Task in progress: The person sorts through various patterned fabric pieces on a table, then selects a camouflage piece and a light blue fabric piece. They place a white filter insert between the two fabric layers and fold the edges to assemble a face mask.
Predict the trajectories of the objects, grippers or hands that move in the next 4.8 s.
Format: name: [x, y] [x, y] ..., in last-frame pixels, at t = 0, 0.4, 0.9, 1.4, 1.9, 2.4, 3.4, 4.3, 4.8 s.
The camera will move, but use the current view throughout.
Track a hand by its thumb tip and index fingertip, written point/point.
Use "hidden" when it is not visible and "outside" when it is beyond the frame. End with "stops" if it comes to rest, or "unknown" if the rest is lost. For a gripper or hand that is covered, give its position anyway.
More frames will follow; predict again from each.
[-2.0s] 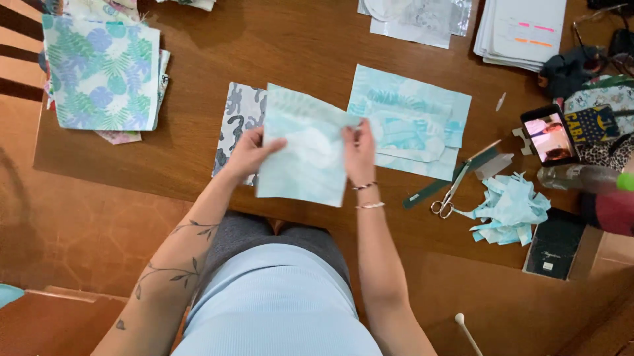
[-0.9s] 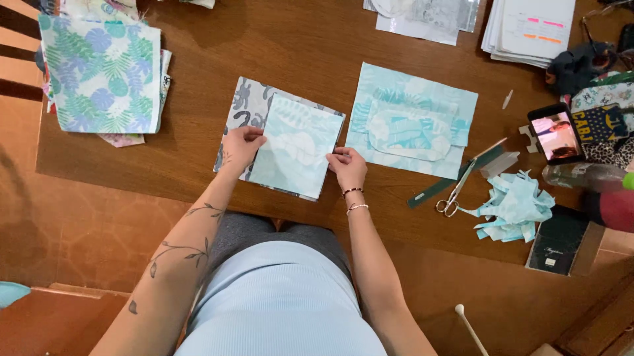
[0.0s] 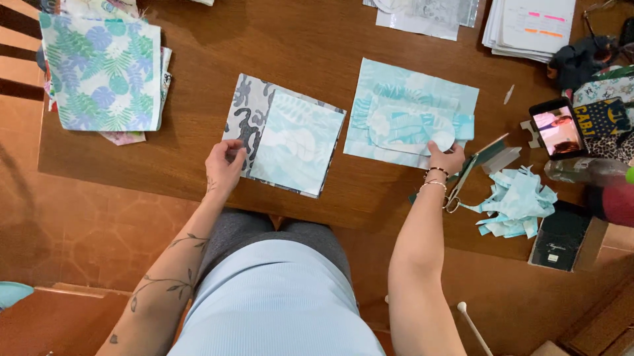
light blue oval fabric piece: [410, 129] [413, 128] [417, 127] [404, 134] [257, 135] [242, 128] [415, 128] stops
small turquoise fabric rectangle: [409, 127] [412, 127] [416, 126] [402, 131] [257, 136] [242, 129] [415, 127] stops
left hand: [244, 151]/[241, 146] [255, 150]/[253, 143] [258, 154]/[259, 147] [284, 146]/[284, 141] [248, 156]/[239, 154] [229, 157]/[224, 157] [345, 139]/[344, 127] [303, 151]/[305, 143] [299, 156]/[301, 149]
right hand: [429, 142]/[452, 144] [442, 142]/[455, 144] [451, 146]/[454, 150] [426, 143]/[433, 140] [291, 105]/[294, 96] [272, 99]/[275, 94] [492, 143]/[515, 149] [525, 124]/[563, 134] [505, 126]/[536, 135]

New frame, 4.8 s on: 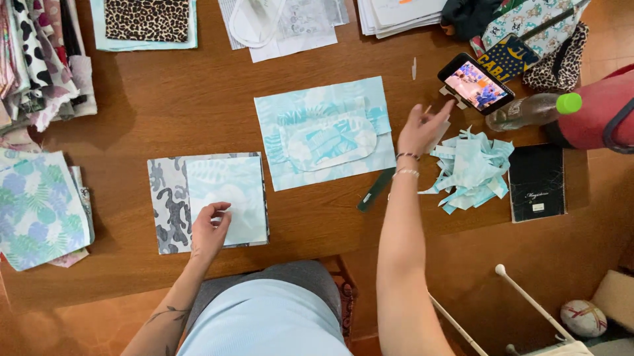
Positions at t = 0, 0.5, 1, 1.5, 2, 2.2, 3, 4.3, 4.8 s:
light blue rectangular fabric panel: [228, 195] [228, 195] [229, 201] [227, 201] [235, 200] [258, 233] [336, 149] stops
gray camouflage fabric: [170, 205] [170, 205] [170, 205] [170, 205] [170, 205] [170, 205] [213, 199] [230, 202] [239, 202]
left hand: [228, 215]/[228, 206] [215, 217]/[205, 203] [199, 220]/[187, 207] [212, 219]/[189, 205] [215, 215]/[217, 207] [221, 237]/[233, 232] [233, 237]/[242, 222] [140, 235]/[144, 236] [151, 240]/[147, 237]
right hand: [417, 105]/[450, 102] [283, 192]/[282, 186] [256, 201]/[265, 190] [256, 208]/[263, 191] [255, 211]/[273, 184] [270, 213]/[269, 195] [308, 179]/[316, 172] [335, 175]/[340, 184] [344, 179]/[349, 180]

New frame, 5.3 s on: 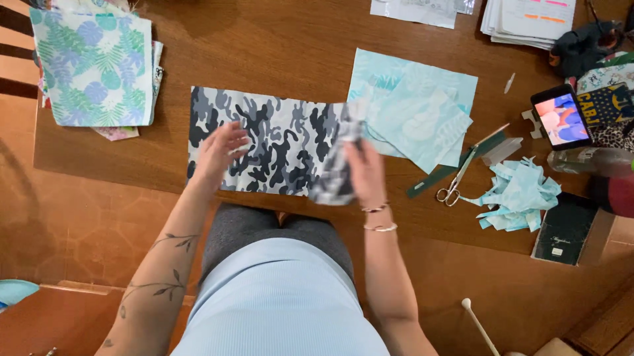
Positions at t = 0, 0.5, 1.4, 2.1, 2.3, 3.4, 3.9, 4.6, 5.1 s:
gray camouflage fabric: [279, 145] [241, 142] [267, 139] [327, 158] [336, 158] [301, 148] [295, 147] [281, 137] [281, 137]
left hand: [224, 126]/[237, 123] [235, 144]/[228, 134] [278, 148]/[272, 144] [282, 160]/[280, 150] [288, 159]/[290, 148] [250, 146]/[244, 144] [244, 148]/[237, 141] [296, 165]/[291, 134] [281, 176]/[272, 126]
right hand: [334, 146]/[331, 144] [305, 146]/[303, 143] [279, 146]/[277, 147] [364, 169]/[375, 166] [362, 168]/[370, 164] [341, 161]/[349, 155] [343, 160]/[353, 153] [305, 160]/[308, 136] [377, 142]/[387, 136]

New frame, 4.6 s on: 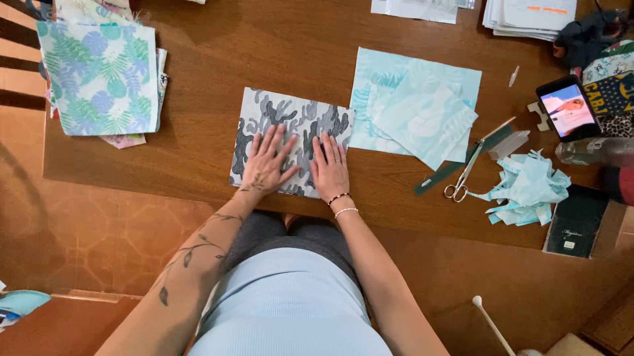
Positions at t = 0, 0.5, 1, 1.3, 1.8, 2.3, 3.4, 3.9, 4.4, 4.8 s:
light blue rectangular fabric panel: [425, 120] [425, 120] [424, 113] [433, 110] [365, 98] [296, 122] [300, 124] [450, 107] [489, 126] [508, 110]
gray camouflage fabric: [292, 141] [292, 141] [292, 141] [280, 134] [278, 132] [236, 133] [250, 134] [261, 135] stops
left hand: [302, 166]/[296, 136] [287, 178]/[277, 127] [288, 186]/[290, 160] [291, 181]/[294, 156] [294, 175]/[293, 153] [289, 181]/[288, 166] [286, 183]/[289, 158] [261, 176]/[275, 156] [330, 163]/[338, 148] [402, 124]/[402, 97]
right hand: [310, 160]/[313, 137] [382, 141]/[392, 135] [427, 144]/[452, 147] [451, 144]/[463, 145] [381, 143]/[386, 140] [330, 146]/[333, 138] [320, 149]/[326, 142] [444, 143]/[458, 141] [484, 164]/[493, 162] [511, 150]/[515, 146]

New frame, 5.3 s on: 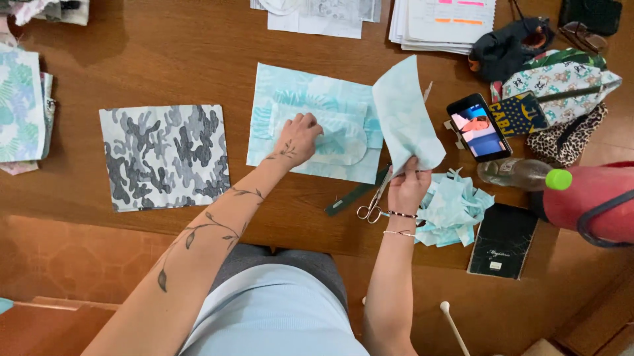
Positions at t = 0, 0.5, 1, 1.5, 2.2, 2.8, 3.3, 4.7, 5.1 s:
light blue rectangular fabric panel: [407, 116] [342, 94] [336, 81] stops
light blue oval fabric piece: [335, 140] [335, 140] [325, 149] [380, 150] [284, 145] [199, 154] [189, 155] [134, 158] [118, 157]
small turquoise fabric rectangle: [332, 138] [324, 133] [316, 127] [307, 98] [331, 110] [351, 120] stops
left hand: [309, 143]/[317, 136] [317, 153]/[319, 138] [320, 129]/[325, 123] [305, 106]/[306, 109] [229, 132]/[258, 130] [191, 191]/[190, 199] [180, 192]/[180, 204] [131, 193]/[134, 194] [121, 190]/[123, 191]
right hand: [414, 156]/[420, 150] [365, 130]/[367, 123] [346, 149]/[365, 134] [423, 166]/[431, 161] [327, 160]/[333, 153] [189, 117]/[190, 109] [195, 119]/[195, 97] [165, 124]/[168, 113] [149, 122]/[153, 119]

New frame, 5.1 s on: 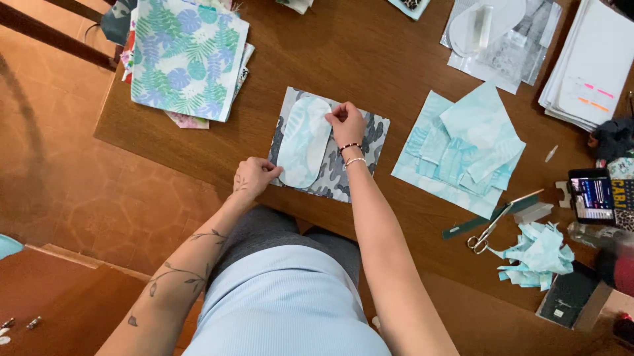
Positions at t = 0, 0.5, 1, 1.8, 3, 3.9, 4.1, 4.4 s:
light blue rectangular fabric panel: [479, 123] [479, 123] [479, 123] [479, 123] [493, 121] [429, 188] [416, 188] [413, 186]
light blue oval fabric piece: [304, 141] [308, 140] [375, 170] [449, 202] [504, 163] stops
left hand: [281, 169]/[276, 170] [283, 168]/[277, 170] [329, 176]/[326, 163] [393, 179]/[396, 174] [426, 209]/[428, 205] [418, 183]/[415, 174] [400, 181]/[391, 175] [394, 181]/[387, 176]
right hand: [326, 116]/[333, 114] [331, 116]/[338, 111] [401, 177]/[403, 173] [454, 211]/[460, 206] [527, 143]/[532, 139] [462, 186]/[460, 183] [450, 185]/[452, 180] [449, 190]/[453, 184]

